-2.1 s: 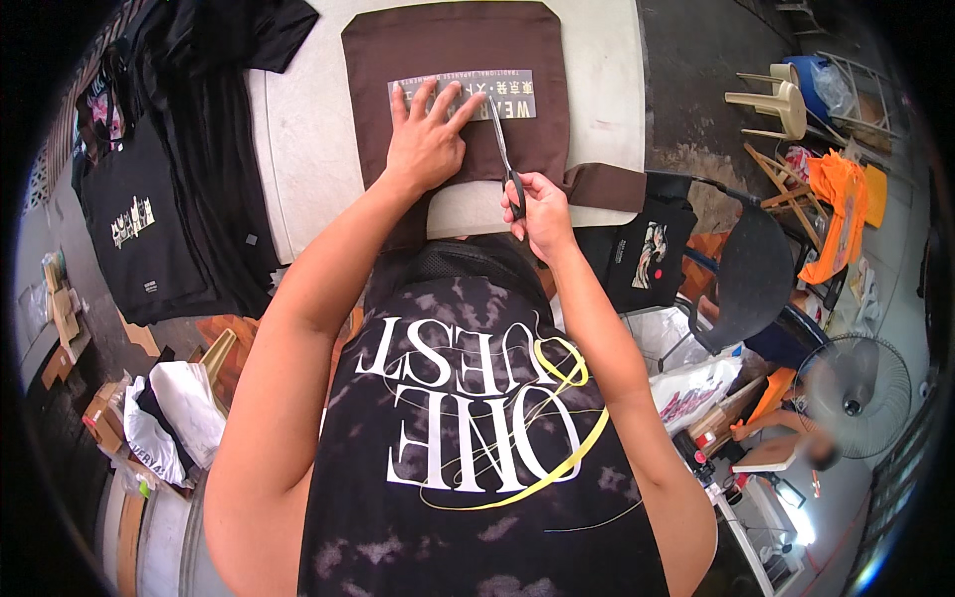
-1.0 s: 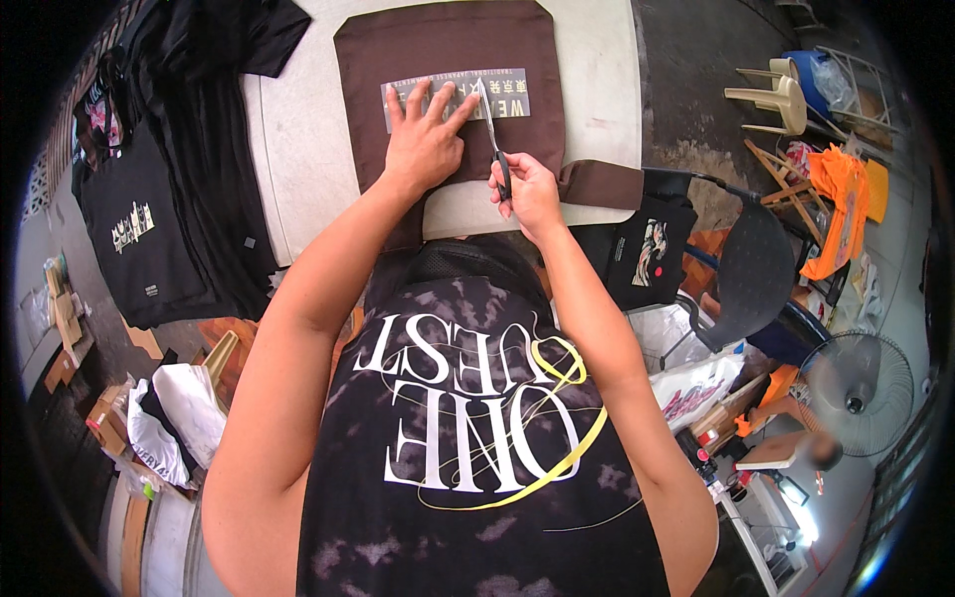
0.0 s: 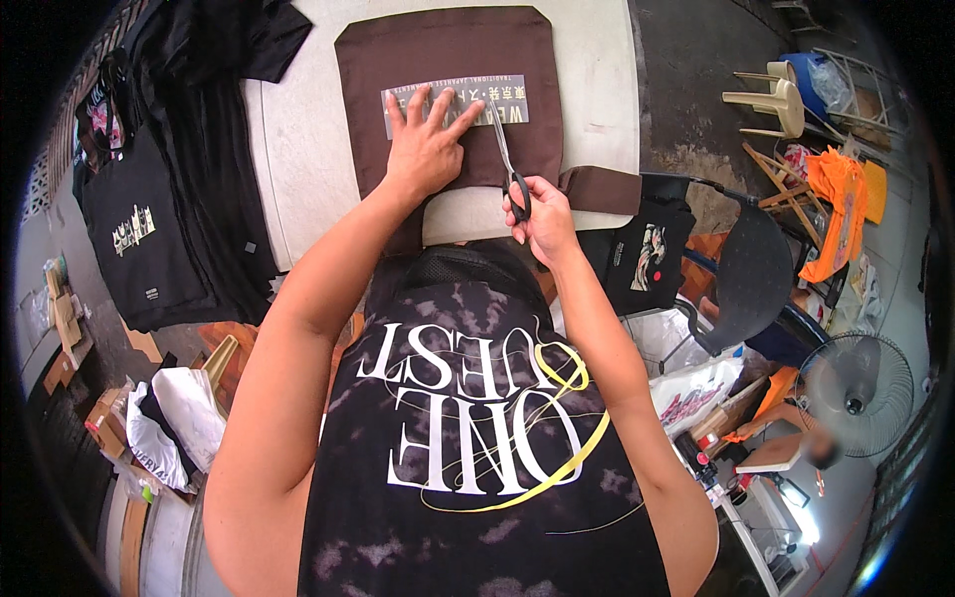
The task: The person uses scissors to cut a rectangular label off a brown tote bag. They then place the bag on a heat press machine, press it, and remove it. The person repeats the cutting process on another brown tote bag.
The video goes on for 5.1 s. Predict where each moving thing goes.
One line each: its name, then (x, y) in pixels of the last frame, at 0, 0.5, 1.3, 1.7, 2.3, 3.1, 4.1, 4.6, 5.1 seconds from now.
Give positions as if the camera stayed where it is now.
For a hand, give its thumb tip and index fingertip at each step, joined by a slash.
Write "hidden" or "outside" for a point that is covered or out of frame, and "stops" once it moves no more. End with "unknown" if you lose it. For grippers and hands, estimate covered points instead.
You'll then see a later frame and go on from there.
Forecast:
black-handled scissors: (507, 166) (508, 162) (502, 154) (500, 150) (523, 175) (515, 154) (509, 151) (504, 154) (478, 127)
left hand: (449, 141)/(483, 103) (449, 140)/(482, 104) (449, 142)/(482, 104) (449, 143)/(481, 105) (459, 132)/(482, 97) (471, 130)/(492, 105) (471, 133)/(493, 98) (469, 137)/(484, 102) (448, 118)/(470, 84)
right hand: (514, 183)/(509, 188) (511, 178)/(508, 183) (500, 169)/(498, 171) (499, 165)/(495, 165) (530, 191)/(523, 198) (519, 168)/(516, 180) (509, 168)/(502, 167) (507, 155)/(503, 152) (475, 137)/(470, 138)

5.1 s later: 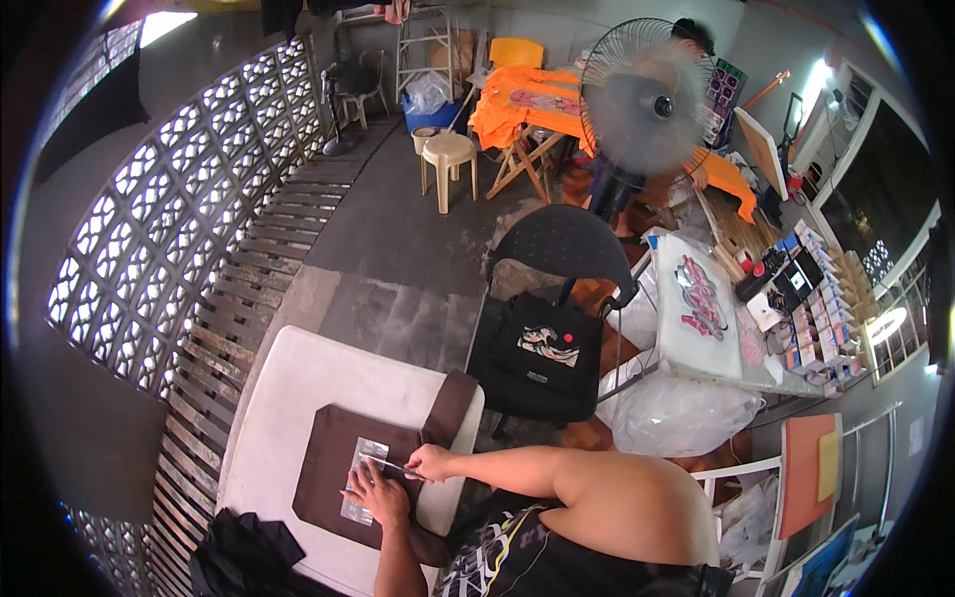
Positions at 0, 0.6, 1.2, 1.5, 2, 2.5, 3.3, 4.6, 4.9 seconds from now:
black-handled scissors: (400, 469) (452, 484) (467, 439) (478, 426) (487, 402) (409, 412) (458, 465) (446, 463) (454, 468)
left hand: (387, 484)/(367, 462) (385, 481)/(365, 460) (375, 478)/(358, 456) (375, 484)/(358, 462) (374, 482)/(357, 459) (392, 478)/(372, 460) (419, 478)/(403, 459) unknown
right hand: (406, 474)/(407, 476) (467, 493)/(460, 490) (477, 455)/(472, 450) (499, 443)/(493, 430) (501, 418)/(494, 405) (411, 444)/(398, 431) (472, 468)/(470, 471) (453, 464)/(460, 469) (463, 473)/(465, 475)

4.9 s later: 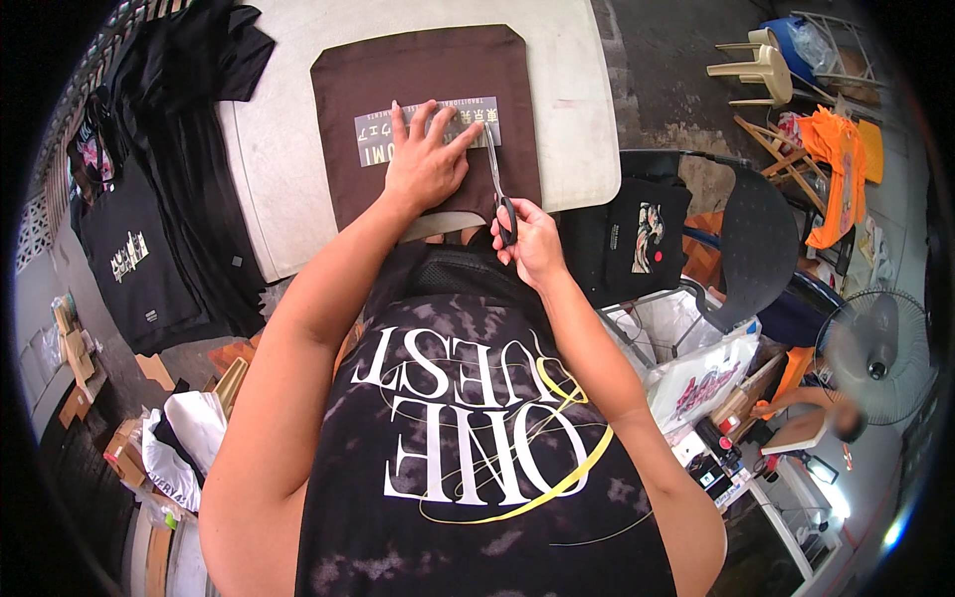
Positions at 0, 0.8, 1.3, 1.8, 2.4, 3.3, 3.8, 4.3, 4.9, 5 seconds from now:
black-handled scissors: (498, 190) (496, 176) (494, 175) (505, 208) (461, 199) (451, 190) (458, 189) (472, 193) stops
left hand: (458, 154)/(480, 125) (460, 155)/(477, 126) (459, 154)/(476, 126) (380, 161)/(386, 131) (401, 164)/(421, 130) (404, 166)/(428, 130) (402, 166)/(430, 128) (404, 162)/(437, 126) stops
right hand: (500, 206)/(493, 206) (497, 197)/(488, 186) (495, 194)/(486, 183) (507, 227)/(498, 215) (469, 217)/(464, 222) (451, 207)/(446, 200) (461, 208)/(454, 201) (476, 208)/(470, 209) (472, 216)/(470, 201) (470, 216)/(469, 201)

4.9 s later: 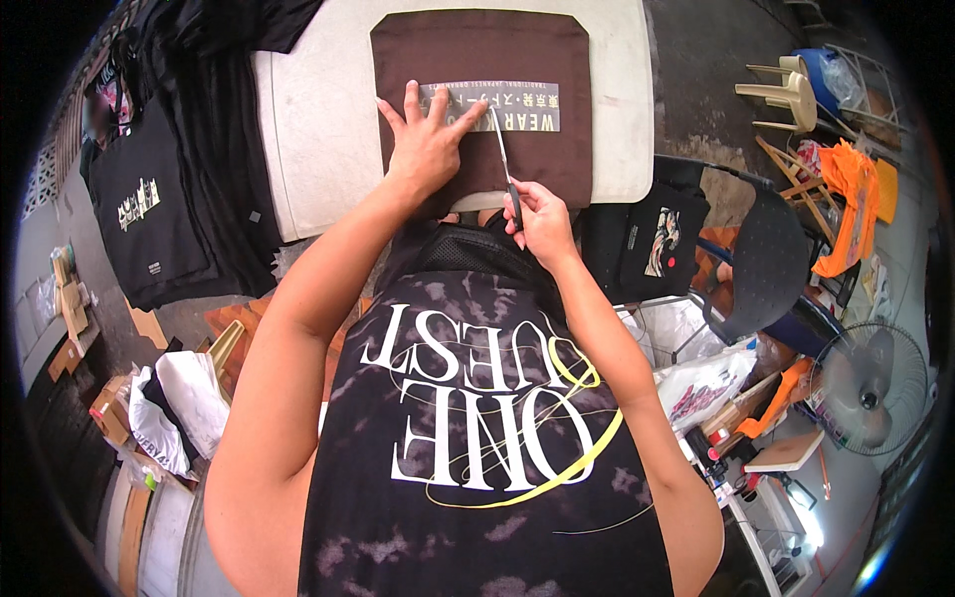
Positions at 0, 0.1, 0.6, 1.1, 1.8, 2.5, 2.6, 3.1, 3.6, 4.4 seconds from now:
black-handled scissors: (507, 176) (507, 175) (503, 159) (503, 187) (479, 178) (479, 163) (480, 162) (486, 173) (476, 180) (472, 161)
left hand: (444, 137)/(486, 103) (443, 137)/(485, 103) (443, 138)/(485, 104) (431, 141)/(453, 106) (441, 141)/(460, 108) (441, 142)/(461, 109) (440, 142)/(460, 108) (431, 140)/(439, 108) (434, 140)/(454, 109) (434, 139)/(451, 110)
right hand: (505, 198)/(503, 183) (503, 197)/(502, 182) (504, 180)/(496, 169) (507, 206)/(499, 195) (479, 195)/(476, 196) (476, 181)/(472, 174) (476, 180)/(473, 173) (490, 192)/(483, 188) (478, 204)/(470, 191) (474, 180)/(467, 172)

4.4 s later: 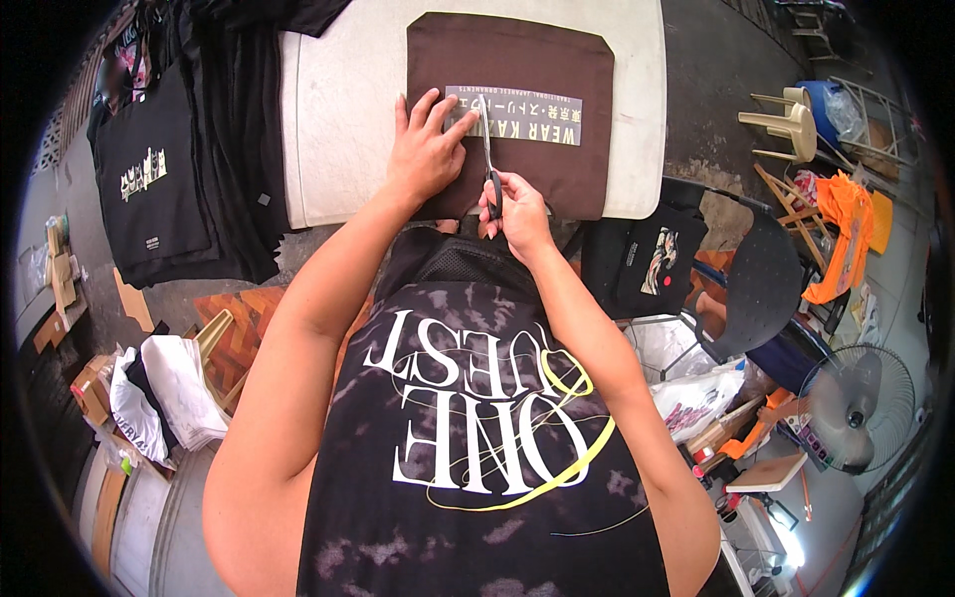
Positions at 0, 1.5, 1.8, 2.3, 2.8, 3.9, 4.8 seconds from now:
black-handled scissors: (488, 166) (477, 177) (476, 166) (476, 189) (471, 185) (465, 167) (477, 218)
left hand: (452, 140)/(472, 114) (446, 142)/(463, 117) (446, 141)/(463, 116) (438, 140)/(449, 115) (437, 143)/(454, 115) (437, 144)/(452, 115) (446, 153)/(466, 127)
right hand: (489, 184)/(482, 177) (473, 195)/(470, 189) (475, 185)/(468, 177) (480, 212)/(471, 201) (467, 204)/(463, 193) (464, 190)/(458, 178) (478, 242)/(470, 227)

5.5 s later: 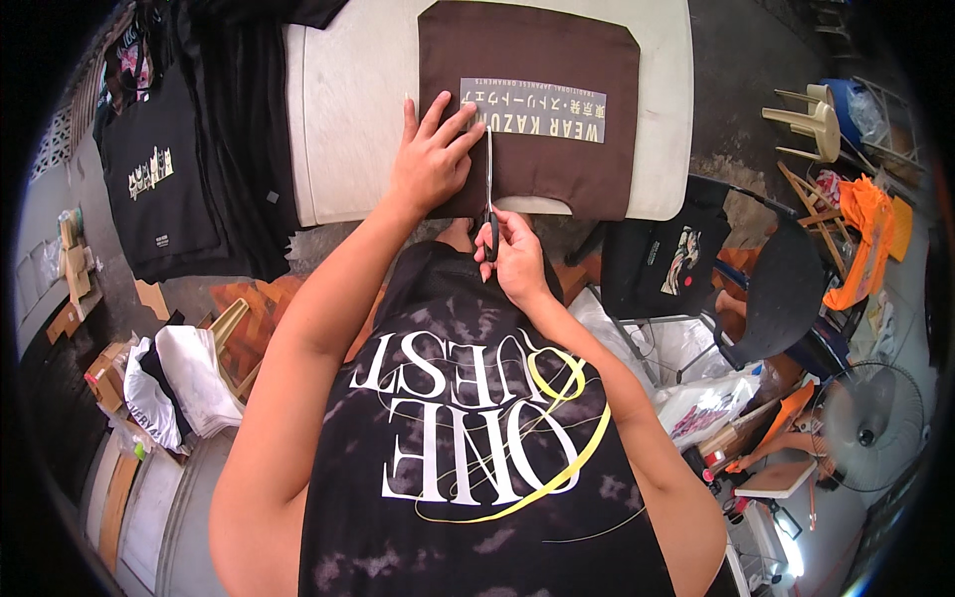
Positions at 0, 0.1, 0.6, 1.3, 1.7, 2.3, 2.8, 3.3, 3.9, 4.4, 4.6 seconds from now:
black-handled scissors: (489, 203) (490, 195) (505, 213) (509, 212) (506, 202) (505, 185) (524, 213) (520, 207) (518, 188) (533, 215) (530, 210)
right hand: (486, 226)/(481, 209) (486, 217)/(481, 200) (507, 236)/(500, 219) (510, 236)/(503, 219) (507, 226)/(500, 207) (506, 208)/(499, 190) (524, 239)/(517, 221) (519, 231)/(514, 212) (520, 210)/(513, 194) (533, 238)/(526, 223) (530, 233)/(523, 220)

